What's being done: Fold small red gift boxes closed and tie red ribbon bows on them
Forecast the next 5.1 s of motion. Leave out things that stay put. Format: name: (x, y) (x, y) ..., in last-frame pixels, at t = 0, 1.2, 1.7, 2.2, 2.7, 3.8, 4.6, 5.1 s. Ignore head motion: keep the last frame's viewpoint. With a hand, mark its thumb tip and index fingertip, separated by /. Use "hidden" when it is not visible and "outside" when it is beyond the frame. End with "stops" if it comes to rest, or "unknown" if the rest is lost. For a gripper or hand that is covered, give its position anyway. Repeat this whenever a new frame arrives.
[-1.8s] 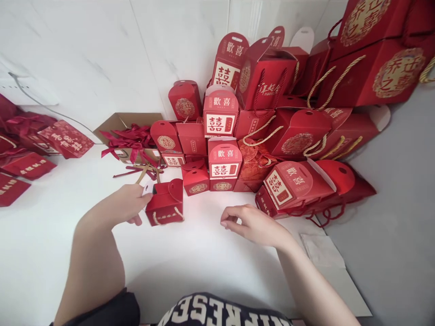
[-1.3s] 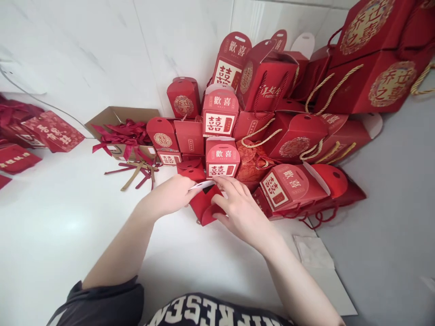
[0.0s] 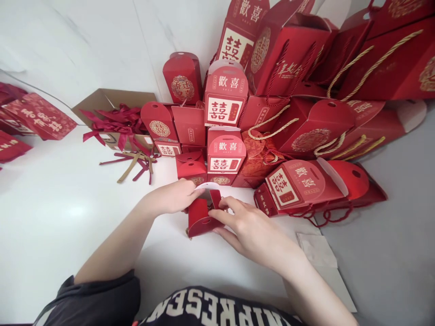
small red gift box with gold cord handle: (204, 214) (200, 208) (200, 208) (200, 208) (200, 208) (214, 212) (205, 210) (206, 209)
red satin ribbon: hidden hidden (93, 137) (199, 191) (247, 204) (260, 210) (253, 245) (249, 261)
left hand: (209, 187)/(193, 207) (133, 150)/(132, 157) (121, 141)/(121, 136) (219, 261)/(251, 238) (233, 223)/(231, 234) (247, 232)/(248, 221) (192, 237)/(191, 246) (193, 204)/(195, 211)
right hand: (219, 228)/(215, 221) (245, 200)/(245, 203) (250, 196)/(253, 200) (231, 218)/(220, 200) (259, 196)/(257, 218) (269, 201)/(270, 203) unknown

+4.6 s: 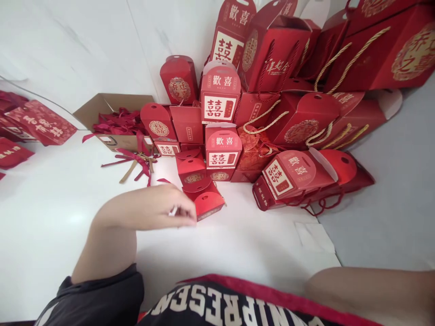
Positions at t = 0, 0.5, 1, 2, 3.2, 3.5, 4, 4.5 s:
small red gift box with gold cord handle: (205, 199) (206, 200) (205, 201) (208, 204) (208, 201) (209, 207) stops
red satin ribbon: (250, 228) (248, 246) (249, 242) (249, 241) (233, 234) (241, 237) stops
left hand: (194, 223)/(194, 233) (194, 196)/(196, 204) (201, 194)/(207, 194) (209, 199)/(204, 206) (199, 192)/(207, 185) (203, 188)/(199, 192) (200, 189)/(207, 187) (205, 191)/(201, 195)

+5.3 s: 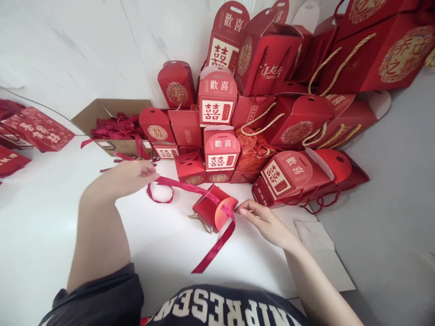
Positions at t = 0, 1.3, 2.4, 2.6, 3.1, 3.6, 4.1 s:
red satin ribbon: (214, 201) (224, 200) (240, 188) (225, 172) (220, 176) (220, 176) (236, 179)
right hand: (241, 210)/(239, 216) (246, 197)/(251, 207) (272, 149)/(268, 150) (241, 158)/(238, 160) (232, 163)/(230, 166) (233, 164)/(230, 169) (249, 165)/(251, 172)

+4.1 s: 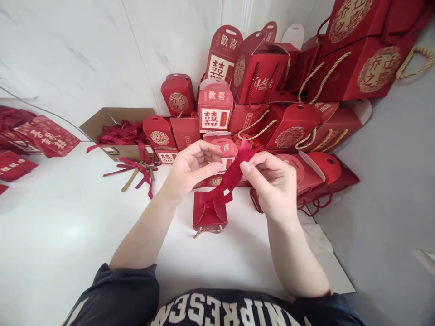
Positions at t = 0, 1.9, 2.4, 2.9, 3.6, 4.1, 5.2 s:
small red gift box with gold cord handle: (210, 212) (225, 214) (224, 215) (225, 213) (225, 212) (223, 217) (226, 216)
red satin ribbon: (231, 178) (221, 177) (214, 201) (220, 199) (211, 203) (209, 213) (229, 218)
left hand: (221, 170)/(221, 158) (226, 212)/(227, 206) (225, 216)/(223, 216) (227, 213)/(228, 212) (228, 210)/(225, 213) (225, 210)/(223, 213) (226, 210)/(227, 212)
right hand: (243, 165)/(245, 172) (219, 153)/(216, 159) (233, 207)/(226, 202) (245, 189)/(241, 194) (185, 240)/(186, 243) (229, 207)/(220, 202) (236, 201)/(231, 201)

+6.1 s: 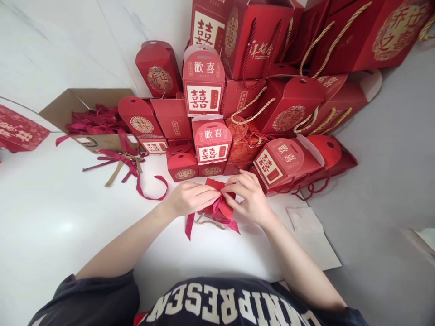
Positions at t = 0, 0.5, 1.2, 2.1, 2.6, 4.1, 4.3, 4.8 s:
red satin ribbon: (217, 206) (218, 204) (220, 204) (222, 193) (222, 198) (218, 196) stops
left hand: (215, 197)/(221, 196) (215, 197)/(219, 195) (215, 195)/(218, 194) (215, 196)/(218, 195) (216, 197)/(219, 195) (212, 195)/(210, 189) (208, 193)/(202, 190) (206, 203)/(196, 206)
right hand: (226, 194)/(222, 193) (228, 194)/(223, 194) (231, 194)/(224, 191) (249, 185)/(243, 183) (244, 206)/(241, 201) (235, 191)/(234, 186) (236, 190)/(238, 189) (231, 194)/(237, 203)

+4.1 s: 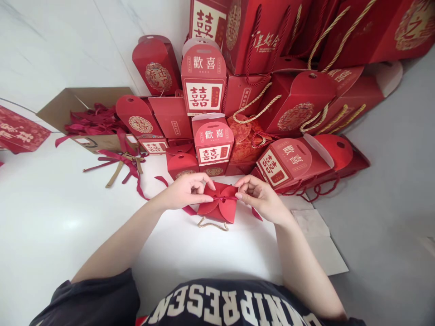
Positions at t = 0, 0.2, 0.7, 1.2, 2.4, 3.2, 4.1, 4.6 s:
small red gift box with gold cord handle: (218, 204) (216, 202) (216, 203) (215, 204) (212, 207) (208, 212) stops
red satin ribbon: (220, 199) (218, 198) (218, 200) (217, 199) (214, 204) (214, 204) (209, 207) (209, 207)
left hand: (213, 198)/(211, 191) (209, 196)/(203, 192) (207, 206)/(197, 209) (209, 200)/(202, 205) (198, 207)/(188, 209) (212, 210)/(211, 207) unknown
right hand: (237, 194)/(237, 188) (239, 193)/(241, 191) (233, 197)/(239, 206) (230, 197)/(232, 203) (229, 201)/(237, 207) (227, 205)/(232, 209) (230, 198)/(234, 211) (229, 201)/(236, 209)

